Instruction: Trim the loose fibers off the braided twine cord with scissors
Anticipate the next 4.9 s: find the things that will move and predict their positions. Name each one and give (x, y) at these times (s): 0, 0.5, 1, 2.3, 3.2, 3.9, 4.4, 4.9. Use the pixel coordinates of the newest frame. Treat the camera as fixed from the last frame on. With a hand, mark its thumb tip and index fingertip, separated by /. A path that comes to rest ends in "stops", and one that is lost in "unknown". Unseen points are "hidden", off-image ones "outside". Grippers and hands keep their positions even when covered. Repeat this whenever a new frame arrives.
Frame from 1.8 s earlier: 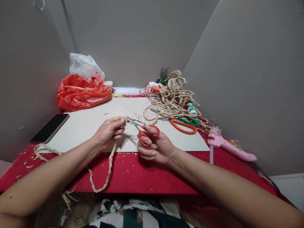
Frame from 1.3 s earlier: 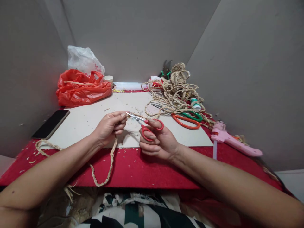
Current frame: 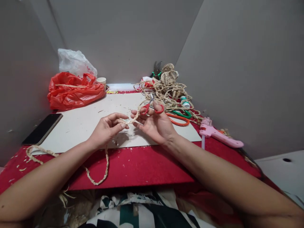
small red-handled scissors: (152, 104) (159, 103) (170, 98) (172, 98) (153, 103) (172, 90) (136, 126) (135, 130)
braided twine cord: (124, 124) (134, 136) (135, 138) (132, 140) (140, 139) (120, 125) (115, 130) (116, 132)
left hand: (127, 125)/(129, 119) (136, 134)/(135, 144) (138, 141)/(131, 146) (129, 144)/(125, 148) (144, 141)/(142, 147) (125, 122)/(127, 122) (124, 121)/(125, 122) (126, 126)/(125, 128)
right hand: (152, 100)/(145, 112) (164, 94)/(153, 110) (174, 89)/(165, 105) (177, 90)/(167, 104) (159, 93)/(146, 110) (177, 85)/(161, 97) (137, 133)/(144, 132) (138, 134)/(144, 130)

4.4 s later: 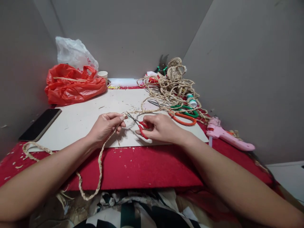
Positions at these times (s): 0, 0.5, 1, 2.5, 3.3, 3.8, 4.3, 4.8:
small red-handled scissors: (139, 124) (137, 128) (138, 130) (136, 124) (160, 102) (160, 102) (152, 105) (138, 104)
braided twine cord: (116, 129) (118, 131) (116, 132) (114, 129) (132, 138) (137, 143) (142, 143) (134, 133)
left hand: (126, 118)/(127, 120) (128, 124)/(127, 127) (127, 127)/(126, 128) (125, 123)/(124, 124) (137, 141)/(138, 143) (140, 146)/(142, 150) (140, 140)/(139, 131) (139, 135)/(131, 129)
right hand: (140, 132)/(148, 131) (141, 133)/(147, 129) (142, 135)/(146, 132) (137, 131)/(147, 135) (159, 96)/(153, 109) (162, 94)/(153, 107) (148, 104)/(138, 112) (132, 104)/(126, 110)

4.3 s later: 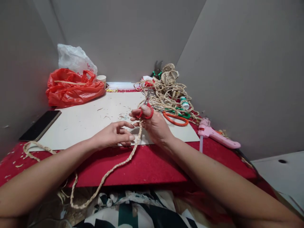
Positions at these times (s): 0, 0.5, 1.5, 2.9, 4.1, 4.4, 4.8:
small red-handled scissors: (145, 106) (134, 105) (148, 101) (132, 127) (131, 124) (132, 122) (130, 127)
braided twine cord: (137, 141) (130, 132) (116, 121) (105, 137) (106, 134) (105, 133) (108, 128)
left hand: (135, 138)/(135, 130) (134, 133)/(128, 129) (120, 118)/(122, 122) (121, 119)/(121, 123) (120, 118)/(119, 120) (121, 118)/(120, 115) (120, 121)/(120, 115)
right hand: (142, 105)/(134, 112) (128, 106)/(123, 111) (146, 102)/(141, 110) (133, 133)/(141, 135) (134, 129)/(140, 135) (133, 127)/(141, 133) (132, 133)/(138, 135)

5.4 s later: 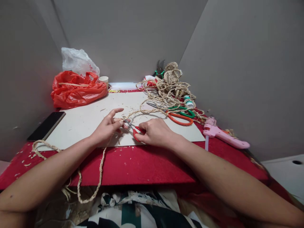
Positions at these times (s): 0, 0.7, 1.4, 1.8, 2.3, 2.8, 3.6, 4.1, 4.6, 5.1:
small red-handled scissors: (134, 129) (133, 128) (140, 112) (145, 107) (179, 78) (172, 89) (135, 90) (143, 98) (149, 72) (136, 93)
braided twine cord: (116, 129) (114, 127) (113, 123) (125, 130) (124, 123) (99, 82) (101, 103) (122, 116) (122, 122) (120, 128)
left hand: (125, 122)/(125, 111) (125, 121)/(122, 109) (124, 120)/(123, 109) (131, 130)/(134, 123) (125, 129)/(126, 130) (80, 81)/(82, 86) (56, 92)/(65, 83) (123, 119)/(123, 122) (124, 127)/(124, 125) (122, 128)/(121, 124)
right hand: (136, 133)/(142, 135) (136, 133)/(141, 135) (135, 115)/(145, 124) (142, 103)/(146, 113) (180, 65)/(178, 80) (174, 75)/(174, 89) (129, 86)/(128, 94) (138, 97)/(136, 104) (143, 66)/(142, 75) (127, 97)/(129, 103)

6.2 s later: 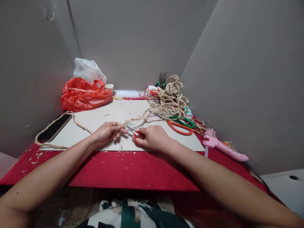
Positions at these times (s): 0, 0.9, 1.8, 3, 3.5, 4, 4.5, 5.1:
small red-handled scissors: (134, 132) (132, 135) (134, 133) (134, 137) (135, 136) (136, 139) (139, 137) (137, 139)
braided twine cord: (123, 126) (121, 126) (123, 127) (124, 130) (124, 130) (126, 132) (124, 128) (125, 129)
left hand: (123, 127)/(123, 129) (124, 129)/(121, 130) (125, 129)/(123, 127) (126, 132)/(124, 131) (125, 132)/(123, 130) (126, 133)/(124, 133) (126, 129)/(124, 129) (126, 130)/(125, 131)
right hand: (137, 137)/(142, 138) (134, 138)/(139, 139) (136, 138)/(141, 137) (137, 142)/(142, 144) (139, 141)/(143, 145) (140, 143)/(146, 149) (142, 141)/(152, 143) (140, 143)/(147, 147)

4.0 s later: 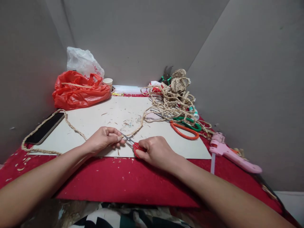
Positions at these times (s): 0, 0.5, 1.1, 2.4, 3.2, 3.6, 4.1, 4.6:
right hand: (138, 150)/(145, 156) (141, 147)/(152, 150) (139, 150)/(146, 154) stops

